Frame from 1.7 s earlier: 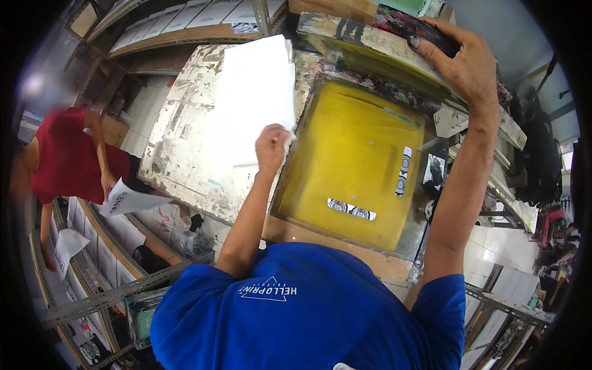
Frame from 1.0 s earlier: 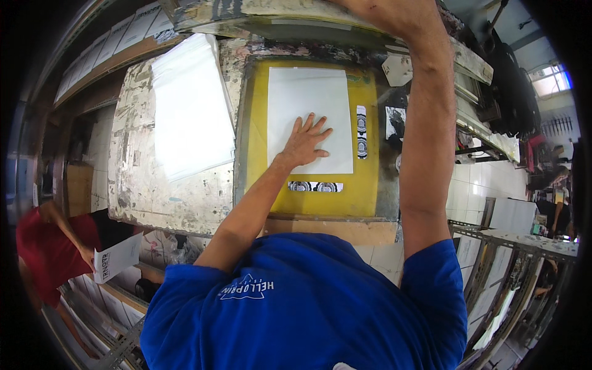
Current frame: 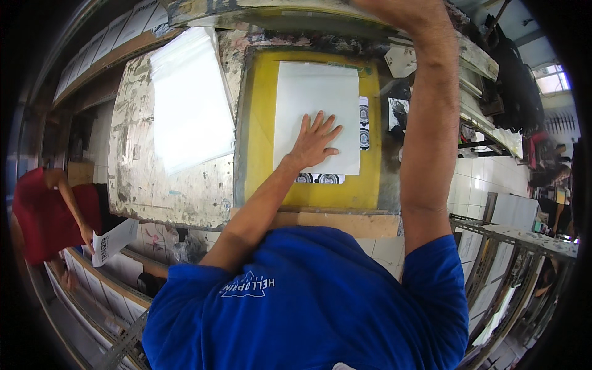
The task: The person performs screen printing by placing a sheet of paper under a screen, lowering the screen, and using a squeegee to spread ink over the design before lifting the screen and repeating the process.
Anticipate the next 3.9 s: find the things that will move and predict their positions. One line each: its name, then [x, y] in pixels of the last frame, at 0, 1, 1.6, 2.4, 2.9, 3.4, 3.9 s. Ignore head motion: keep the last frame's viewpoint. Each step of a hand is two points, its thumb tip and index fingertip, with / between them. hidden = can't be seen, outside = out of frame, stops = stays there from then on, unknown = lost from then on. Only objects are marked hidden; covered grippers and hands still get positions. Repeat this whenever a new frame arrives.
red screen printing frame: [333, 17] [309, 109] [305, 110] [308, 111] [301, 84] [305, 2] outside
ink-stained red squeegee: hidden [312, 163] [322, 78] [327, 46] [307, 123] outside hidden
white sheet: [317, 118] hidden hidden hidden hidden [312, 105] [312, 93]
left hand: [337, 152]/[340, 126] [268, 190]/[246, 163] [268, 195]/[246, 170] [270, 196]/[245, 172] [246, 156]/[210, 134] [278, 64]/[273, 54] [267, 64]/[265, 63]
right hand: outside [311, 165]/[298, 141] [321, 85]/[308, 61] [331, 49]/[326, 29] [341, 136]/[310, 93] outside outside

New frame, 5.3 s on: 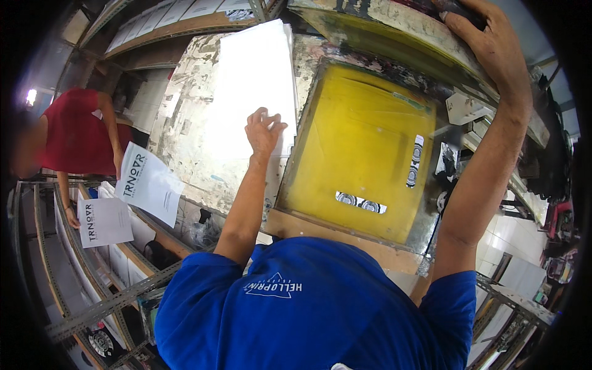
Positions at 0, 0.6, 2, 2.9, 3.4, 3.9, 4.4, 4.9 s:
red screen printing frame: [402, 46] [403, 41] [421, 63] [381, 110] [372, 135] stops
ink-stained red squeegee: [453, 9] [446, 7] hidden [396, 102] [364, 190] [384, 118] [387, 71] [404, 80]
white sheet: [254, 88] [252, 89] [374, 143] [374, 174] hidden hidden hidden hidden
left hand: [281, 123]/[276, 119] [288, 126]/[283, 119] [379, 188]/[389, 165] [329, 154]/[267, 98] [308, 203]/[296, 172] [309, 208]/[294, 177] stops
right hand: [444, 20]/outside [441, 15]/outside [443, 10]/outside [408, 129]/[409, 80] [361, 195]/[353, 167] [381, 124]/[374, 96] [384, 73]/[379, 54] [404, 80]/[406, 58]

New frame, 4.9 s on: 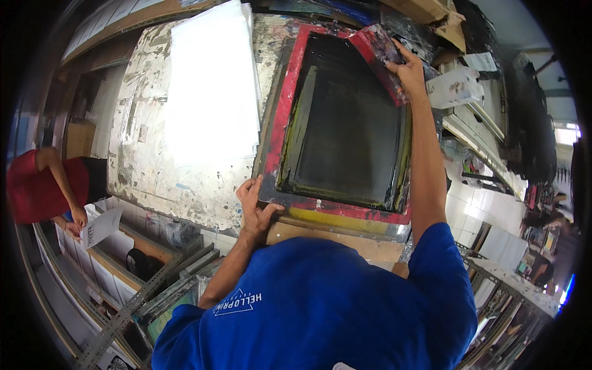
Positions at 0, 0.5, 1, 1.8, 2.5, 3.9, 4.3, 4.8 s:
red screen printing frame: [344, 125] [369, 127] [437, 82] [419, 36] [409, 43] [419, 42] [419, 40] [428, 51]
ink-stained red squeegee: [384, 63] [373, 176] [445, 39] [444, 2] [451, 5] [489, 23] [492, 29] hidden
white sheet: hidden hidden [355, 139] [328, 121] [165, 163] [101, 189] stops
white sheet: [213, 85] [213, 85] [213, 85] [213, 85] [213, 85] [208, 85] [256, 124] [269, 122]
left hand: [284, 207]/[260, 178] [283, 192]/[244, 156] [308, 60]/[305, 50] [234, 73]/[234, 71] [160, 132]/[152, 130] [239, 110]/[234, 107] [258, 88]/[232, 89] [286, 151]/[284, 124]
right hand: [384, 63]/[387, 39] [386, 184]/[373, 140] [476, 71]/[468, 8] [483, 28]/outside [486, 39]/outside [490, 34]/outside [486, 36]/outside [486, 41]/[466, 4]

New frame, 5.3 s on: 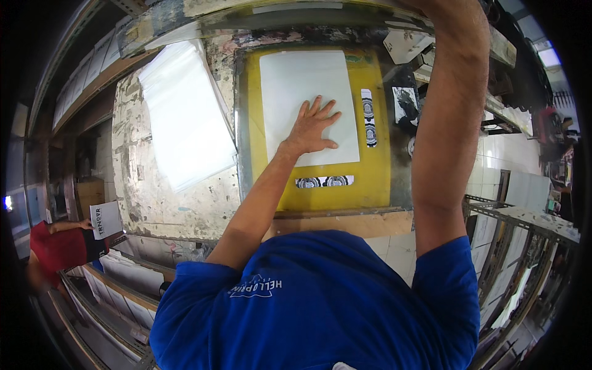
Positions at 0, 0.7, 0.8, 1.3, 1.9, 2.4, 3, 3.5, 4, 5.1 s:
red screen printing frame: [310, 11] [312, 21] [313, 26] [299, 34] [313, 110] [316, 107] [310, 108] [316, 110] [302, 100] outside
ink-stained red squeegee: hidden hidden hidden hidden [326, 163] [325, 126] [313, 40] [320, 33] [315, 128] outside
white sheet: [309, 108] [320, 118] [320, 119] [321, 119] hidden hidden hidden hidden hidden [319, 116]
left hand: [334, 147]/[340, 114] [345, 167]/[354, 132] [344, 168]/[354, 134] [335, 153]/[317, 108] [276, 200]/[245, 170] [278, 201]/[252, 176] [281, 206]/[252, 179] [280, 205]/[249, 181] [238, 177]/[204, 148] [275, 67]/[274, 65]
right hand: outside outside outside outside [321, 164]/[309, 139] [324, 135]/[308, 108] [312, 45]/[298, 25] [326, 38]/[316, 17] [351, 136]/[314, 92] outside

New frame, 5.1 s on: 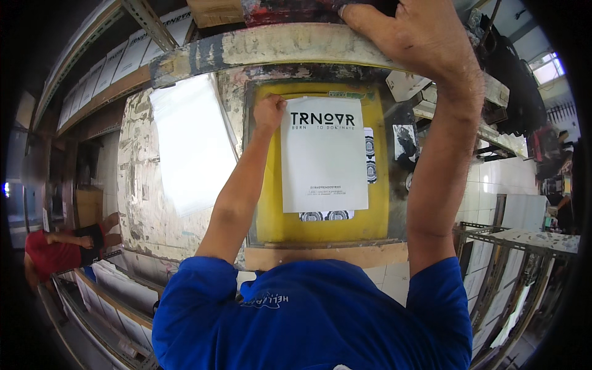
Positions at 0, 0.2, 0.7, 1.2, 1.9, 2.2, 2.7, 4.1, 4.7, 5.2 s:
red screen printing frame: [324, 51] [326, 46] [286, 50] [302, 52] [288, 54] [314, 54] [335, 75] [319, 144] stops
ink-stained red squeegee: [310, 11] [317, 8] outside outside outside hidden hidden [333, 201] [327, 107] [321, 67]
white sheet: [325, 154] [326, 153] [228, 158] [179, 184] [121, 316] stops
white sheet: [192, 143] [192, 143] [192, 143] [192, 143] [242, 159] [291, 144] [324, 153] hidden hidden hidden
left hand: [283, 102]/[282, 99] [281, 103]/[280, 100] [167, 172]/[167, 169] [149, 190]/[145, 190] [276, 182]/[265, 168] [315, 180]/[313, 156] [342, 195]/[345, 170] [280, 229]/[256, 203] [282, 235]/[257, 208] [283, 236]/[256, 209]
right hand: [356, 9]/outside [362, 4]/outside [366, 4]/outside [374, 8]/outside [360, 13]/outside [351, 3]/outside [366, 8]/outside [329, 208]/[314, 183] [324, 115]/[312, 88] [317, 73]/[307, 58]

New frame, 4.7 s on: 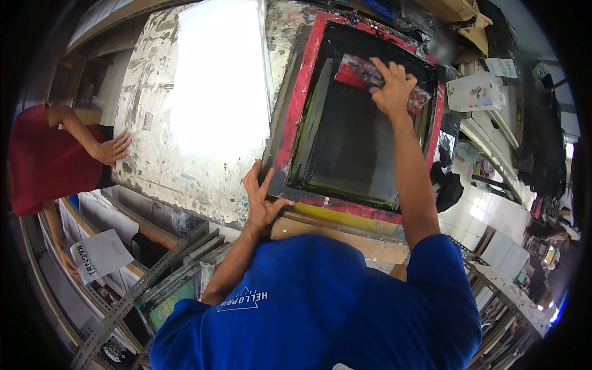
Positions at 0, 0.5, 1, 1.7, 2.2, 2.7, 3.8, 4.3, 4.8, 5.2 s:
red screen printing frame: [361, 120] [361, 120] [359, 124] [426, 86] [445, 79] [468, 71] [430, 37] [441, 43] [483, 96] [495, 116]
ink-stained red squeegee: [381, 83] [386, 39] [394, 77] [437, 54] hidden hidden [505, 15] [517, 26] hidden hidden
white sheet: hidden hidden hidden [396, 169] [361, 129] [371, 130] [137, 170] stops
white sheet: [220, 79] [220, 79] [220, 79] [220, 79] [220, 79] [220, 79] [213, 75] [257, 107] [355, 119] [367, 132]
left hand: [292, 201]/[274, 168] [294, 204]/[272, 168] [294, 203]/[266, 168] [282, 54]/[257, 38] [334, 60]/[331, 55] [323, 50]/[322, 49] [245, 113]/[238, 109] [293, 133]/[288, 124] [361, 162]/[371, 140] [369, 176]/[381, 155]
right hand: [374, 89]/[373, 58] [380, 44]/[374, 24] [398, 82]/[404, 51] [492, 103]/[489, 61] unknown

